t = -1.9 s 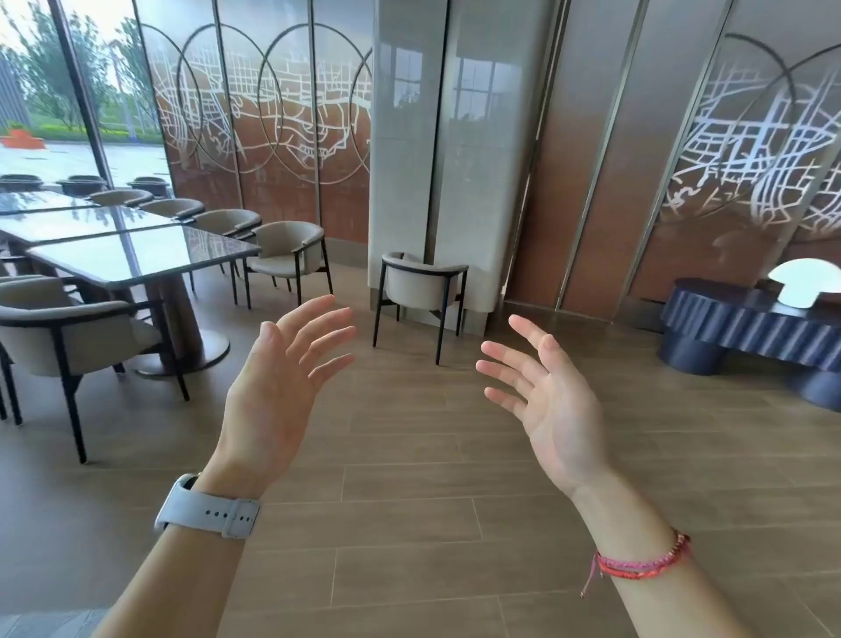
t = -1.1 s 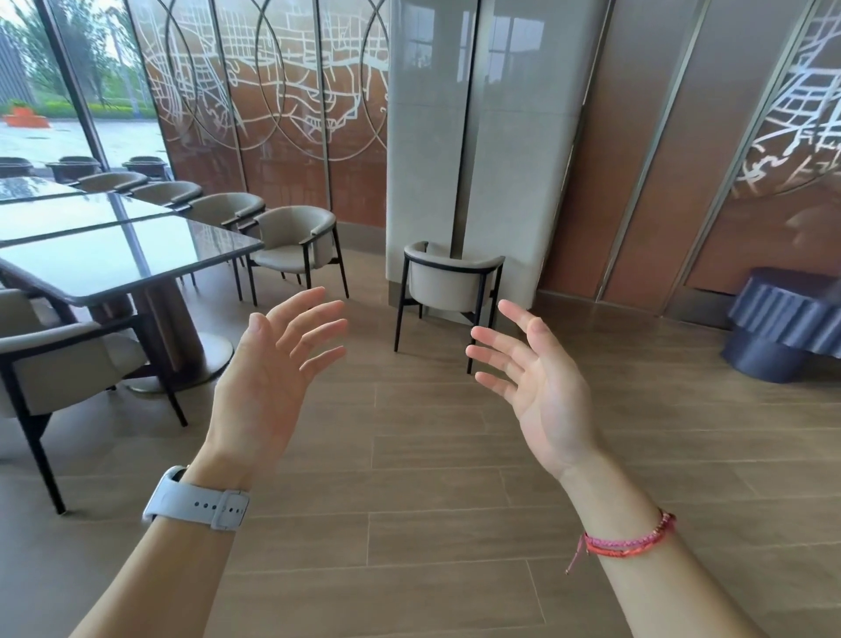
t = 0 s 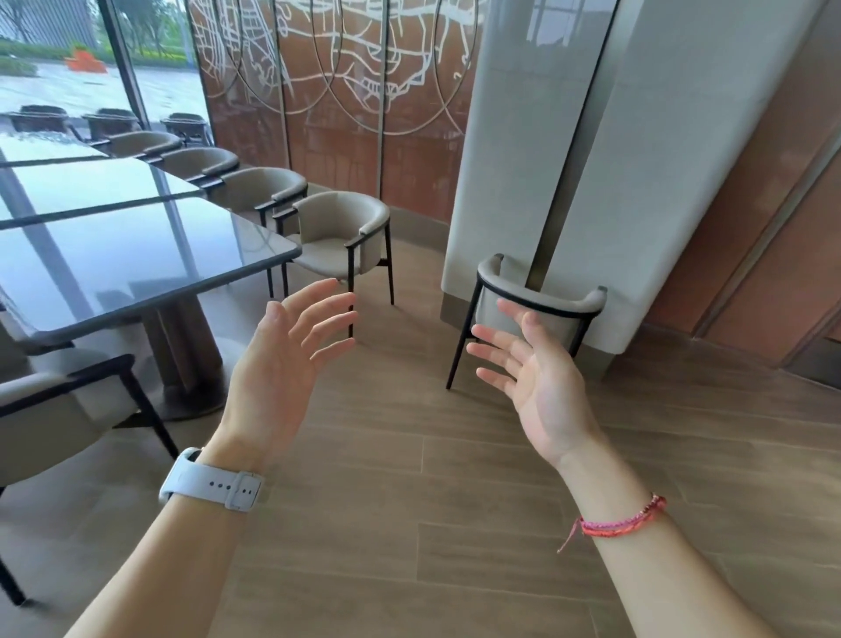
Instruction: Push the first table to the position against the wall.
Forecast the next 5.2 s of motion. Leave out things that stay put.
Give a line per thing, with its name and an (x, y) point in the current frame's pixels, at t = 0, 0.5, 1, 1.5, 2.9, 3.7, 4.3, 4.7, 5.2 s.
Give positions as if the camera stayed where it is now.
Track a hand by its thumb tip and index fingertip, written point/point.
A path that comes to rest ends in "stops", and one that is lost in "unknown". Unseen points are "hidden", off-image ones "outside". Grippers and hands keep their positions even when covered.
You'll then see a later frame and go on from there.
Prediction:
dark speckled stone-top pedestal table: (131, 259) (131, 259) (131, 259) (131, 259) (131, 259) (157, 264) (159, 259) (166, 259) (168, 258)
left hand: (297, 297)/(339, 285) (340, 210)/(354, 219) (301, 183)/(308, 195) (226, 171)/(236, 183) (220, 225)/(218, 231) (229, 267)/(209, 266) stops
right hand: (524, 316)/(496, 302) (459, 227)/(445, 229) (393, 192)/(384, 197) (309, 179)/(303, 186) (256, 221)/(253, 226) (239, 260)/(240, 256) stops

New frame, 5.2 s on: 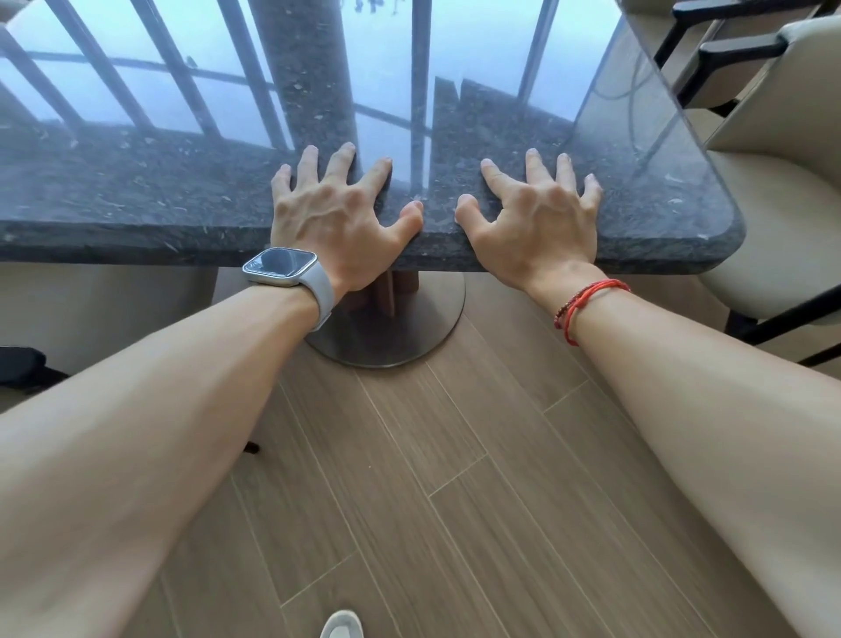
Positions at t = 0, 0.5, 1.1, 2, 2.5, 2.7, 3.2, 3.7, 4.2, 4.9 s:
dark speckled stone-top pedestal table: (352, 76) (348, 55) (355, 51) (365, 40) (372, 39) (379, 37) (376, 28) (300, 0) (300, 0) (261, 39)
left hand: (415, 203)/(384, 161) (417, 203)/(385, 158) (424, 197)/(390, 153) (439, 184)/(402, 146) (453, 171)/(412, 135) (457, 168)/(417, 133) (460, 166)/(420, 128) (440, 168)/(410, 124) (137, 193)/(115, 163) (91, 173)/(79, 141)
right hand: (465, 198)/(487, 166) (466, 196)/(487, 164) (471, 189)/(489, 157) (483, 176)/(499, 146) (497, 164)/(508, 138) (502, 159)/(512, 136) (505, 158)/(516, 132) (450, 161)/(482, 136) (233, 174)/(274, 141) (171, 173)/(222, 129)

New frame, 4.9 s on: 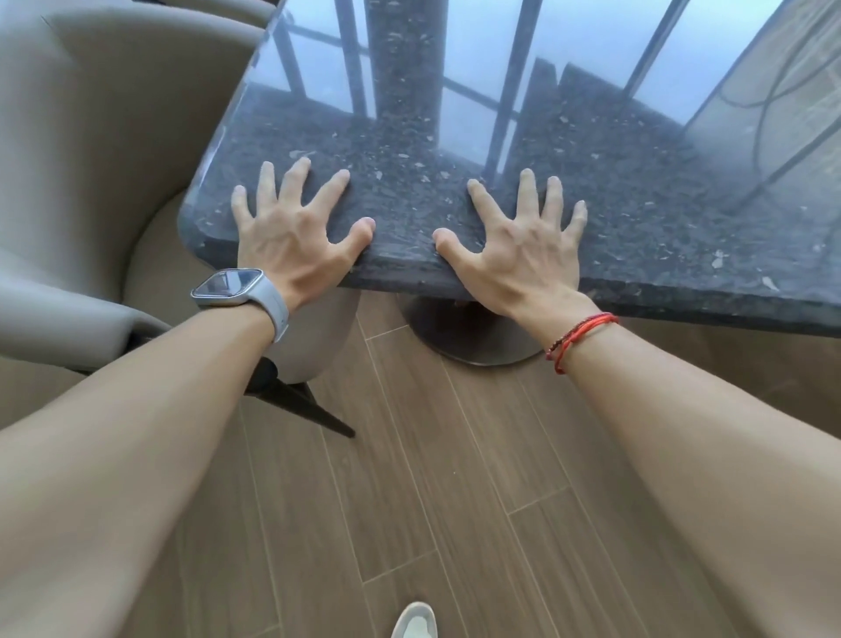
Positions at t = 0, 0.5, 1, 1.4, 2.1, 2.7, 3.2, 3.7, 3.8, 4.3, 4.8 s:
dark speckled stone-top pedestal table: (539, 99) (525, 102) (516, 97) (516, 83) (492, 83) (476, 73) (473, 71) (487, 58) (501, 49) (501, 49) (540, 72)
left hand: (367, 220)/(341, 177) (369, 219)/(348, 171) (367, 219)/(346, 171) (362, 210)/(342, 164) (339, 184)/(326, 142) (319, 164)/(310, 126) (320, 166)/(309, 126) (316, 168)/(306, 138) (331, 180)/(322, 154) (521, 243)/(510, 200) (596, 227)/(564, 182)
right hand: (440, 231)/(475, 183) (441, 226)/(477, 185) (442, 227)/(478, 190) (433, 220)/(471, 182) (405, 198)/(448, 165) (382, 181)/(427, 155) (382, 181)/(427, 156) (402, 188)/(429, 162) (410, 202)/(436, 173) (580, 255)/(606, 225) (687, 240)/(713, 207)

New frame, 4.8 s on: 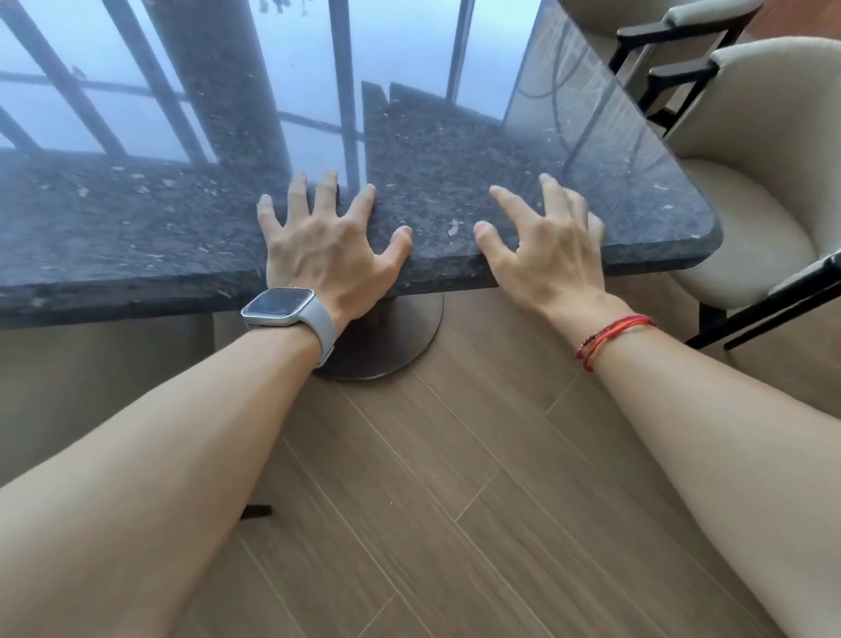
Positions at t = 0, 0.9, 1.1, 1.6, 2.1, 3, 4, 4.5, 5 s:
dark speckled stone-top pedestal table: (315, 92) (349, 104) (347, 99) (349, 104) (358, 103) (317, 90) (257, 110) (235, 104) (234, 107)
left hand: (402, 231)/(363, 194) (400, 226)/(364, 194) (402, 225)/(365, 191) (407, 222)/(371, 188) (415, 219)/(377, 186) (416, 224)/(378, 185) (133, 232)/(100, 199) (133, 231)/(100, 198) (114, 223)/(90, 196)
right hand: (483, 223)/(497, 188) (478, 216)/(491, 186) (479, 216)/(491, 187) (482, 211)/(494, 182) (489, 208)/(497, 182) (485, 206)/(497, 182) (156, 249)/(212, 196) (157, 249)/(213, 196) (140, 245)/(201, 194)

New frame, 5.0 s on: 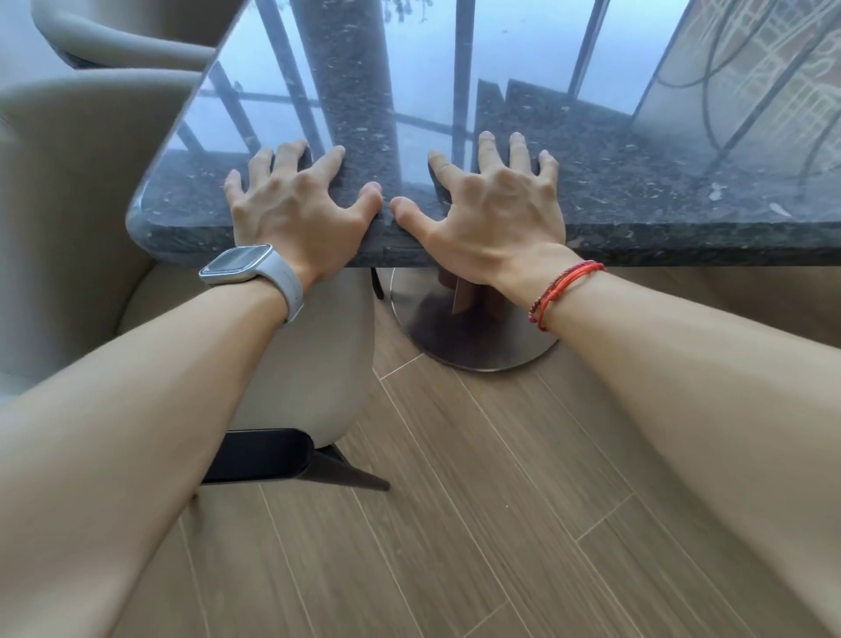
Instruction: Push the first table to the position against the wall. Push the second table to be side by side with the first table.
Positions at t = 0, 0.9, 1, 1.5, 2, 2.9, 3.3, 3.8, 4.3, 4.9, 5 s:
dark speckled stone-top pedestal table: (486, 66) (491, 65) (495, 60) (542, 38) (593, 57) (585, 70) (554, 75) outside stops
left hand: (370, 180)/(339, 158) (358, 177)/(331, 154) (360, 176)/(330, 148) (602, 181)/(561, 146) (754, 202)/(697, 152) (753, 197)/(687, 154) (752, 203)/(686, 158) outside/(797, 98) unknown
right hand: (398, 200)/(436, 158) (383, 198)/(424, 157) (385, 195)/(426, 155) (621, 170)/(620, 163) (827, 173)/(840, 139) (788, 179)/(775, 153) (784, 182)/(774, 158) outside unknown

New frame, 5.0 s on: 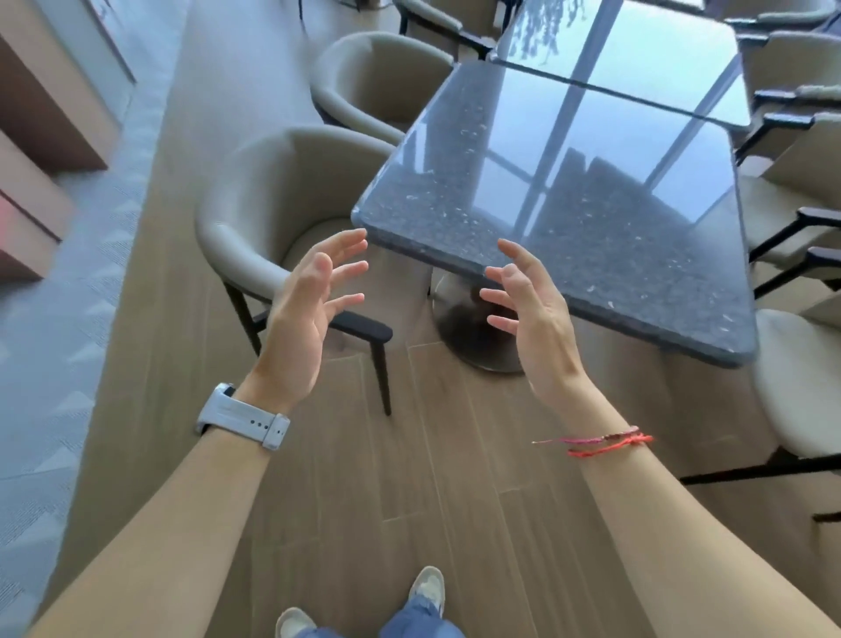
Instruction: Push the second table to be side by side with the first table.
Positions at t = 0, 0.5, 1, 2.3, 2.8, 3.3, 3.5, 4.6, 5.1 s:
left hand: (327, 251)/(364, 232) outside outside outside outside outside outside outside (389, 0)/(401, 15)
right hand: (506, 270)/(495, 238) (86, 308)/(75, 280) outside outside outside outside outside outside (372, 27)/(384, 45)

